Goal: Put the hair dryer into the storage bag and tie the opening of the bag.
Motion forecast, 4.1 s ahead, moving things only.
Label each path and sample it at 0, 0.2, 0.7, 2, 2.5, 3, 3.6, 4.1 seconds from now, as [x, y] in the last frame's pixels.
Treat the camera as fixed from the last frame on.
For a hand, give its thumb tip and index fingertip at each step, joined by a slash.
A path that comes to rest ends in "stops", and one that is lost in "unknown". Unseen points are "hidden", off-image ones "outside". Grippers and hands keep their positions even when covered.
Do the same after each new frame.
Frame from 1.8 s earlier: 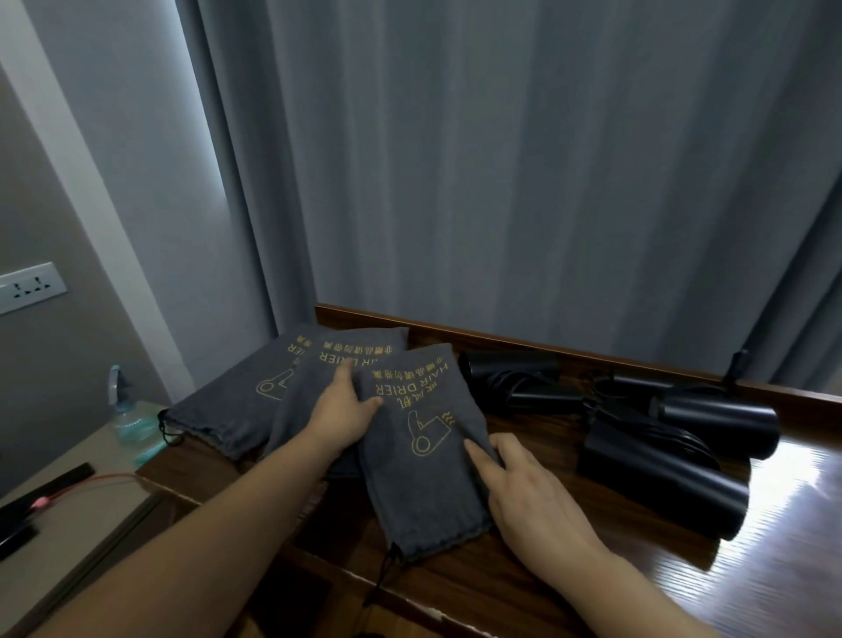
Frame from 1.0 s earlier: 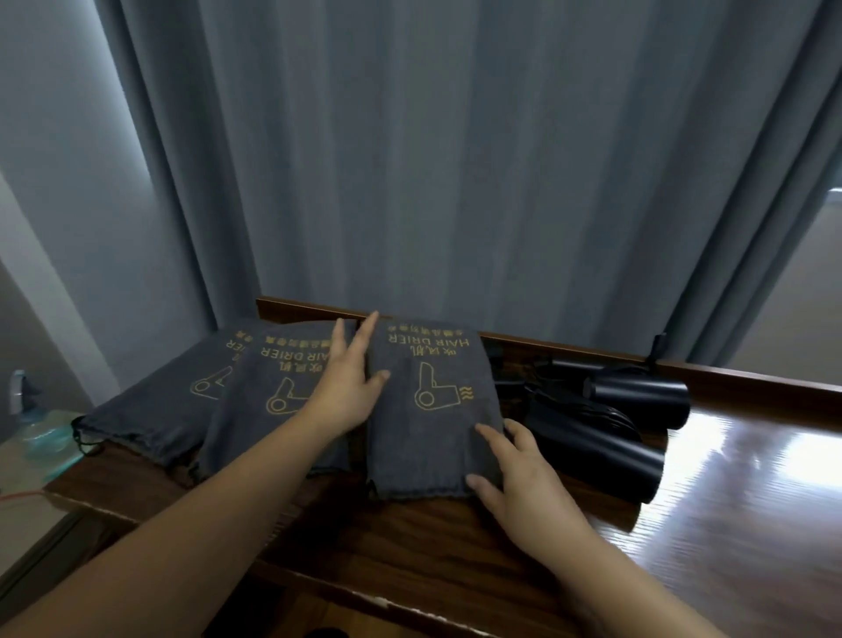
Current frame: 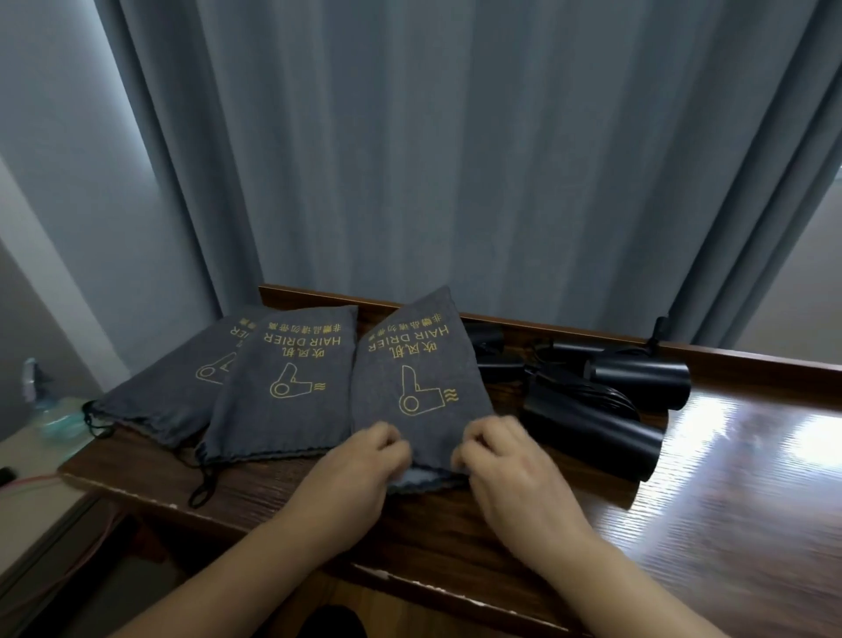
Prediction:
gray drawstring hair dryer bag: [418, 388] [428, 385] [435, 388] [437, 380] [439, 372] [442, 389] [431, 401] [510, 419]
black hair dryer: [592, 425] [592, 425] [592, 425] [577, 511] [515, 473] [510, 476] [491, 486] hidden
left hand: [384, 468]/[398, 476] [406, 467]/[431, 456] [430, 461]/[444, 420] [436, 439]/[457, 383] [441, 456]/[471, 397] [474, 499]/[530, 441] [486, 520]/[479, 426] [464, 504]/[501, 457]
right hand: [468, 466]/[457, 468] [453, 481]/[435, 469] [497, 449]/[500, 421] [645, 566]/[592, 444] [533, 519]/[543, 436] [479, 502]/[525, 426] [492, 535]/[498, 409] [541, 523]/[544, 499]

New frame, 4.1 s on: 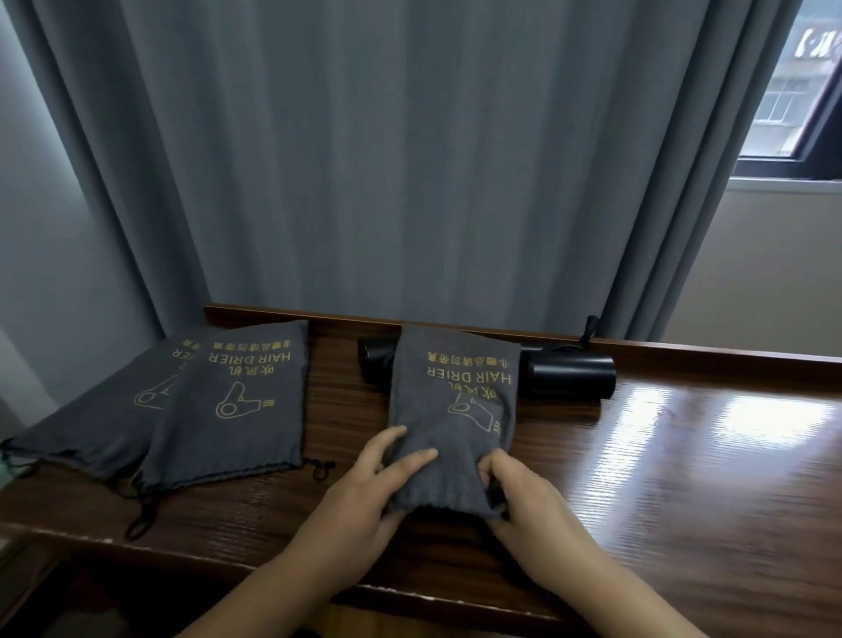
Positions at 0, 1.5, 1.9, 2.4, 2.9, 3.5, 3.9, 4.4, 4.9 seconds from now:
gray drawstring hair dryer bag: [451, 418] [488, 356] [500, 340] [479, 434] [490, 429] [500, 440] [502, 445] [505, 444] [493, 436]
left hand: [412, 505]/[442, 455] [423, 234]/[447, 251] [420, 332]/[451, 336] [407, 428]/[432, 452] [431, 481]/[383, 490] [442, 482]/[450, 423] [488, 510]/[470, 443] [458, 518]/[439, 537] [457, 528]/[447, 493]
right hand: [485, 514]/[484, 491] [588, 244]/[565, 243] [584, 331]/[565, 335] [541, 443]/[514, 447] [551, 516]/[557, 480] [559, 555]/[573, 441] [557, 541]/[560, 465] [584, 520]/[586, 495] [536, 545]/[549, 539]

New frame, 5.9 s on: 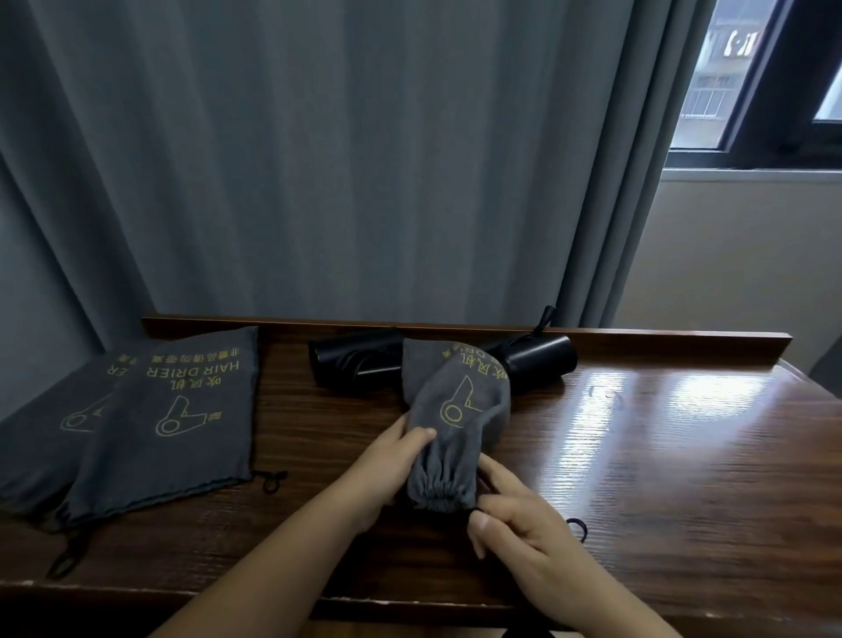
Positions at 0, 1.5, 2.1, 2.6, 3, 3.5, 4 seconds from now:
left hand: [431, 426]/[443, 409] [430, 475]/[430, 498] [430, 502]/[431, 502] [445, 514]/[460, 526] [442, 506]/[457, 514] [425, 497]/[436, 518] [426, 505]/[438, 511]
right hand: [467, 515]/[476, 561] [491, 481]/[515, 504] [503, 499]/[533, 531] [452, 558]/[466, 571] [473, 529]/[496, 526] [505, 515]/[496, 511] [469, 502]/[437, 491]

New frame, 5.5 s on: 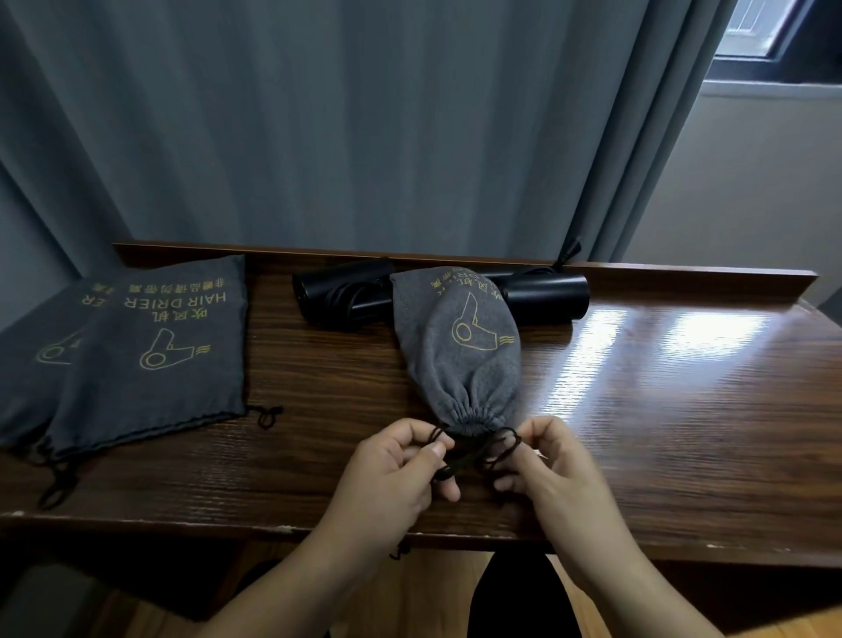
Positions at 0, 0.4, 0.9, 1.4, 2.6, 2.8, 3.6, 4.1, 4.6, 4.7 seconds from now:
left hand: [434, 440]/[444, 442] [429, 442]/[443, 444] [436, 445]/[441, 457] [451, 448]/[451, 455] [437, 430]/[444, 446] [431, 426]/[438, 442] [458, 446]/[466, 469] [456, 441]/[469, 450] [448, 448]/[460, 465] [451, 448]/[464, 459]
right hand: [503, 440]/[508, 443] [523, 433]/[503, 422] [564, 423]/[573, 423] [515, 446]/[513, 450] [481, 435]/[523, 437] [498, 426]/[541, 434] [485, 453]/[468, 471] [512, 433]/[526, 466] [463, 452]/[497, 428] [471, 450]/[491, 428]

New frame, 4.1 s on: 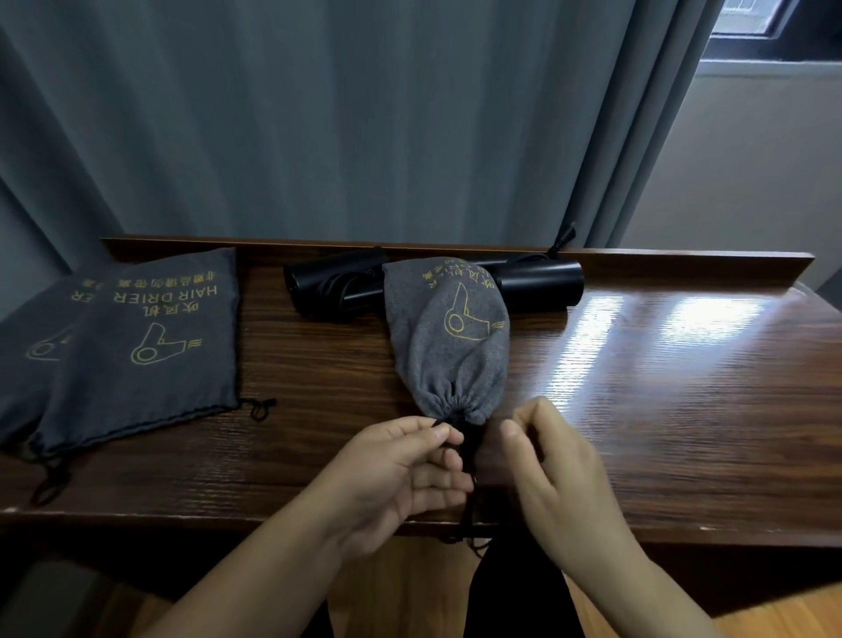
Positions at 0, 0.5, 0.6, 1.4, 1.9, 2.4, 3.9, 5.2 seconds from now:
left hand: [448, 430]/[461, 438] [441, 437]/[452, 453] [443, 437]/[456, 447] [442, 431]/[458, 446] [443, 431]/[458, 441] [425, 423]/[437, 441] [437, 453]/[447, 437] [383, 403]/[390, 405]
right hand: [503, 421]/[518, 453] [456, 441]/[490, 416] [464, 439]/[483, 416] [442, 490]/[456, 487] [456, 465]/[475, 444] [472, 462]/[473, 466] [448, 451]/[435, 453] [494, 429]/[499, 452]

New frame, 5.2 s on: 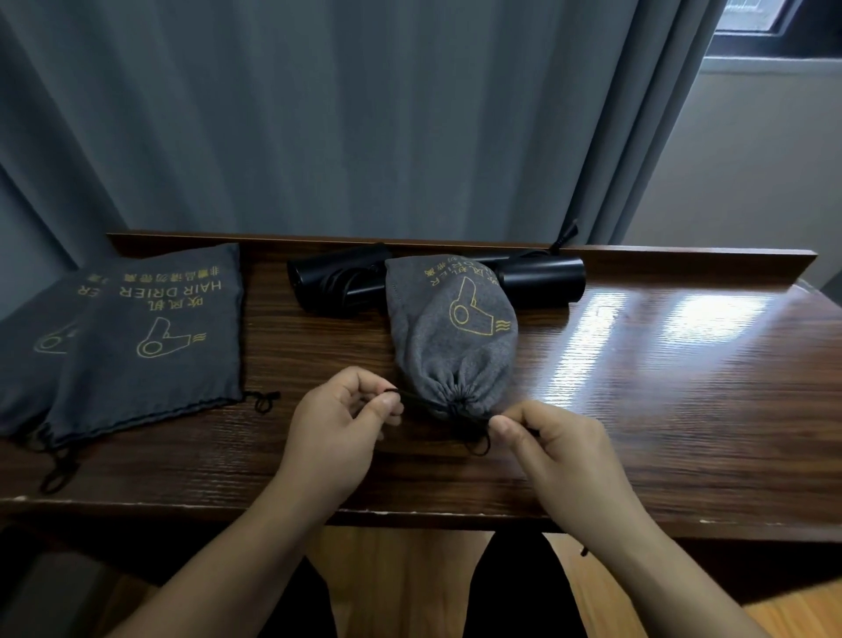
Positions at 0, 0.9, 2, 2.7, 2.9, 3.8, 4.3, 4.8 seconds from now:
left hand: [386, 396]/[393, 398] [468, 396]/[480, 396] [434, 406]/[466, 398] [438, 410]/[449, 402] [448, 414]/[435, 398] [451, 422]/[462, 403] [462, 437]/[458, 430] [447, 420]/[454, 411]
right hand: [496, 421]/[501, 444] [478, 458]/[484, 466] [441, 419]/[447, 402] [458, 425]/[454, 416] [447, 430]/[447, 435] [460, 418]/[463, 438] [461, 417]/[463, 422] [455, 415]/[456, 422]

